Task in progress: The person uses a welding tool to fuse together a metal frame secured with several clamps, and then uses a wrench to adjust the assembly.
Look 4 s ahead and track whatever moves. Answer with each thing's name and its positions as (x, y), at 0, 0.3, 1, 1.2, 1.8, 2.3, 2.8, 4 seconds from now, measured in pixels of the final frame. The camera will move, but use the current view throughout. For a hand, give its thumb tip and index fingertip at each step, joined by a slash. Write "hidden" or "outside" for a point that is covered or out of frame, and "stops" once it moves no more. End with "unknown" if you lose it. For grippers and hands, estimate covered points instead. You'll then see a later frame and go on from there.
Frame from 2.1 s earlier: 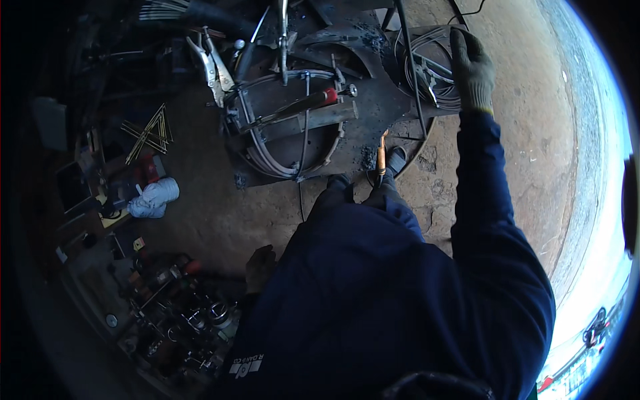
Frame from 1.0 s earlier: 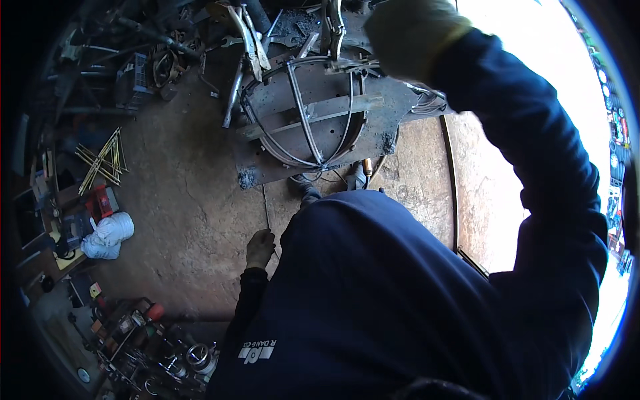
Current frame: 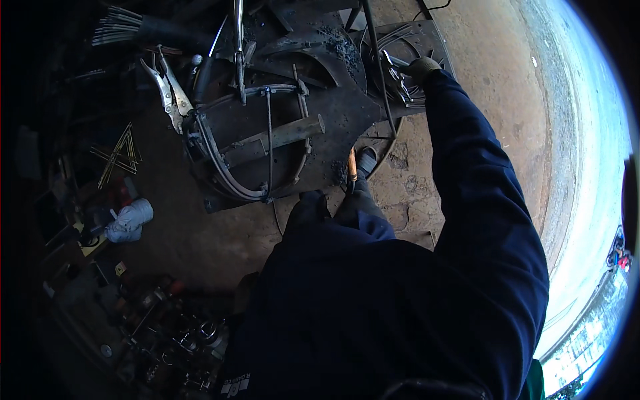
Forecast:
red-handled locking clamp: (397, 78) (377, 83) stops
dark steel locking pliers: (239, 52) (239, 52) (257, 42) (272, 30) (270, 75) (411, 130) (380, 140) hidden
left hand: (260, 282)/(258, 277) (269, 279)/(265, 272) (272, 253)/(271, 248) (275, 254)/(275, 249) (267, 248)/(268, 245) (263, 261)/(264, 257) (260, 268)/(261, 264) (269, 251)/(271, 246)
right hand: (399, 67)/(414, 72) (417, 45)/(428, 43) outside outside unknown

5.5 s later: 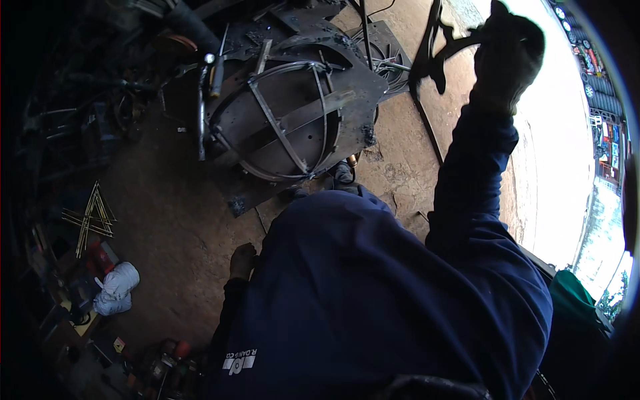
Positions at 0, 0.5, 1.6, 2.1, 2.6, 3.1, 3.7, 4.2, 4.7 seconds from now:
silver locking pliers: (438, 50) (367, 69) hidden hidden hidden hidden hidden hidden hidden
black-handled screwdriver: (219, 62) (219, 62) (219, 62) (218, 82) (213, 43) (307, 15) (278, 33) (269, 37) (264, 35)
left hand: (255, 251)/(255, 247) (282, 281)/(279, 277) (251, 198)/(247, 190) (282, 188)/(278, 183) (281, 187)/(275, 183) (275, 174)/(258, 162) (290, 158)/(274, 161) (292, 159)/(276, 162) (295, 159)/(279, 163)
right hand: (490, 11)/(496, 17) (369, 48)/(375, 50) (336, 35)/(333, 26) (230, 80)/(206, 79) (225, 43)/(211, 33) outside outside outside outside

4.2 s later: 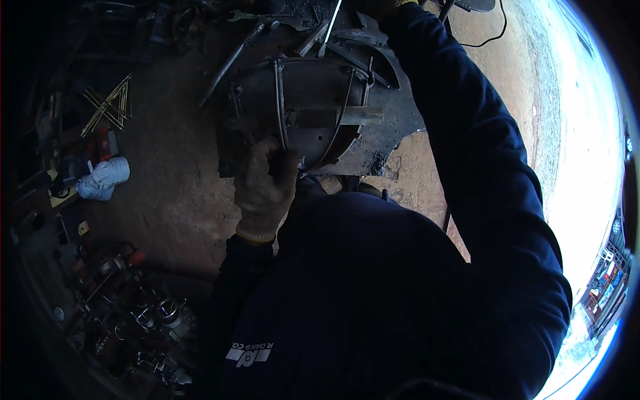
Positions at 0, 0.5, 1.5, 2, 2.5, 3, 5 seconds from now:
black-handled screwdriver: (332, 20) (322, 18) (333, 43) stops
large open-end wrench: (264, 18) (264, 18) (264, 18) (286, 10) (318, 0) (365, 4) (326, 66)
left hand: (295, 152)/(279, 147) (298, 153)/(282, 149) (221, 89)/(213, 77) (203, 137)/(194, 127) (212, 105)/(203, 98) (213, 95)/(204, 84) (294, 130)/(252, 117)
right hand: outside outside (304, 17)/(309, 5) (299, 25)/(305, 19) outside (439, 5)/outside (344, 27)/(347, 32)

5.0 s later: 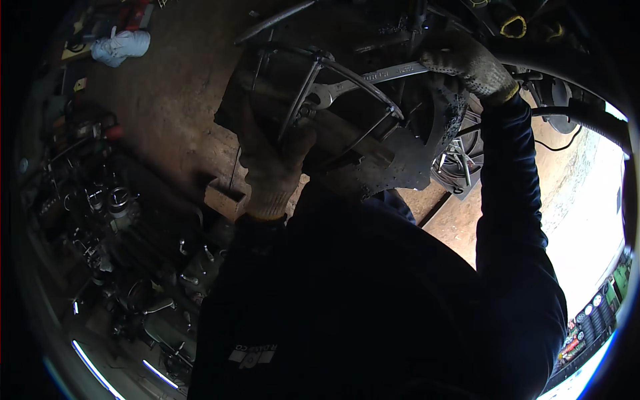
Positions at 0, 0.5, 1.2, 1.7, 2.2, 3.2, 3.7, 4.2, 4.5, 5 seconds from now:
large open-end wrench: (372, 78) (346, 62) (341, 53) (330, 47) (306, 41) (360, 70) (305, 60) (354, 46) (361, 77) (360, 75)
left hand: (301, 125)/(264, 98) (302, 129)/(276, 106) (312, 119)/(248, 93) (322, 122)/(264, 91) (314, 122)/(247, 96) (288, 109)/(251, 92) (300, 115)/(246, 96) stops
right hand: (417, 55)/(417, 56) (372, 26)/outside outside outside outside (385, 18)/(384, 5) (282, 2)/(278, 3) outside (404, 22)/(400, 27) (401, 21)/(398, 19)

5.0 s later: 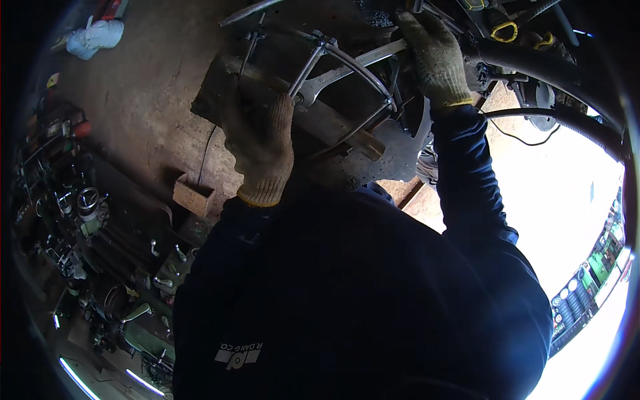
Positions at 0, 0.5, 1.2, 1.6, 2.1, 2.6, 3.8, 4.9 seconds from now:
large open-end wrench: (353, 66) (292, 40) (359, 60) (354, 61) (289, 44) (354, 59) (283, 44) (334, 49)
left hand: (291, 99)/(235, 80) (291, 100)/(239, 79) (291, 100)/(234, 82) (290, 98)/(257, 75) (297, 98)/(246, 75) (291, 100)/(238, 77) (284, 94)/(239, 72) (285, 99)/(259, 78)
right hand: (402, 17)/(397, 15) outside (421, 5)/(410, 8) (398, 17)/(392, 4) outside outside outside outside

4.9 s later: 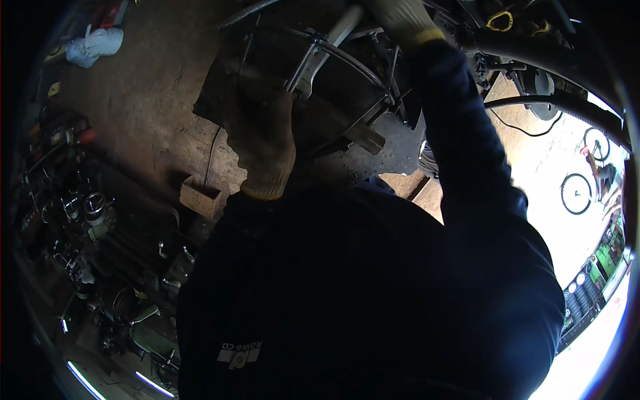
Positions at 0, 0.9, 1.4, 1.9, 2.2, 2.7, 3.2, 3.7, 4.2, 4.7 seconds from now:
large open-end wrench: (329, 47) (347, 58) (277, 48) (325, 32) (346, 60) (351, 62) (281, 41) (351, 46) (350, 57) (312, 34)
left hand: (283, 98)/(256, 78) (288, 96)/(233, 81) (288, 97)/(245, 77) (291, 97)/(235, 78) (284, 98)/(232, 81) (288, 97)/(236, 80) (288, 93)/(242, 70) (287, 98)/(264, 77) (279, 94)/(238, 80) (291, 99)/(241, 76)
right hand: outside outside/(393, 7) outside outside (395, 0)/(390, 3) (404, 10)/(399, 8) outside outside (399, 4)/(393, 6) outside

